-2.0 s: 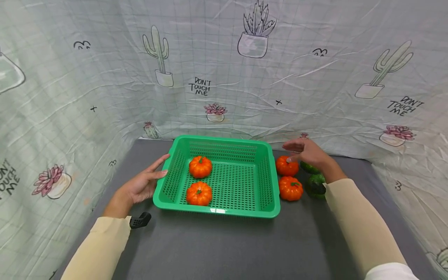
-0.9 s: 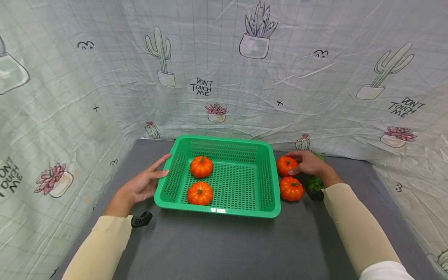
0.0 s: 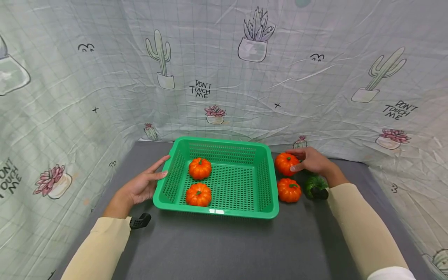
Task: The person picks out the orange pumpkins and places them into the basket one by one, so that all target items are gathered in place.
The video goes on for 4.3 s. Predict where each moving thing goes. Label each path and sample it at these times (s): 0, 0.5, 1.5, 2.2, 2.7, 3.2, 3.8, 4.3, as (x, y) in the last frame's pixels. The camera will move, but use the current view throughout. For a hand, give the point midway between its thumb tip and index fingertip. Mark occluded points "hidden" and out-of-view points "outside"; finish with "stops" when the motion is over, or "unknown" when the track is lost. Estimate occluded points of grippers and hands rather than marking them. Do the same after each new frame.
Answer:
small orange pumpkin: (286, 164) (286, 163) (282, 159) (270, 159) (261, 160) (253, 162) (244, 164) (239, 163)
right hand: (286, 161) (287, 160) (283, 156) (269, 156) (260, 157) (252, 159) (243, 162) (238, 161)

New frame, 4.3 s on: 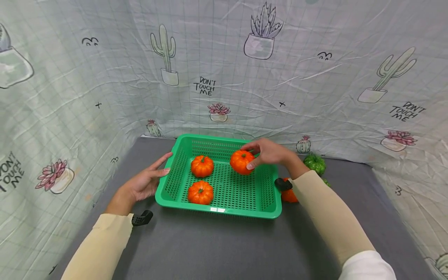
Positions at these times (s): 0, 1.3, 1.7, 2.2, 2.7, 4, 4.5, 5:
small orange pumpkin: (243, 162) (235, 162) (235, 163) (234, 165) (234, 168) stops
right hand: (241, 160) (234, 159) (233, 160) (233, 162) (232, 165) (263, 159) (272, 161) (286, 169)

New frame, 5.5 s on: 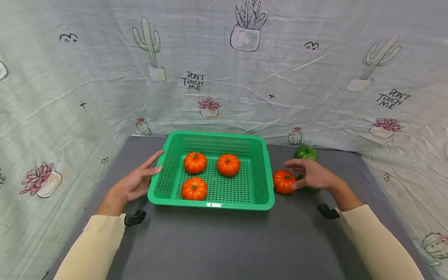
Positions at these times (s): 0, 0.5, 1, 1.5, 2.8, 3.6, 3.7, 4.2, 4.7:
small orange pumpkin: (284, 182) (284, 181) (285, 183) (286, 178) (276, 173) (261, 175) (259, 175) (253, 177) (247, 179)
right hand: (286, 177) (280, 183) (282, 182) (285, 179) (275, 171) (260, 174) (259, 174) (252, 176) (246, 178)

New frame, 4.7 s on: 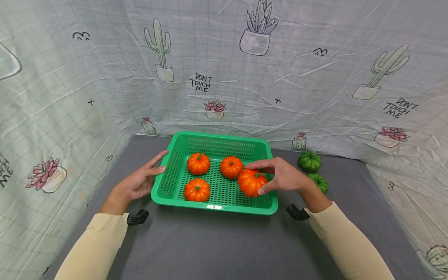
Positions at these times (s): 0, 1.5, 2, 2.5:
small orange pumpkin: (252, 182) (239, 188) (237, 191) (234, 192)
right hand: (251, 181) (236, 188) (233, 191) (230, 193)

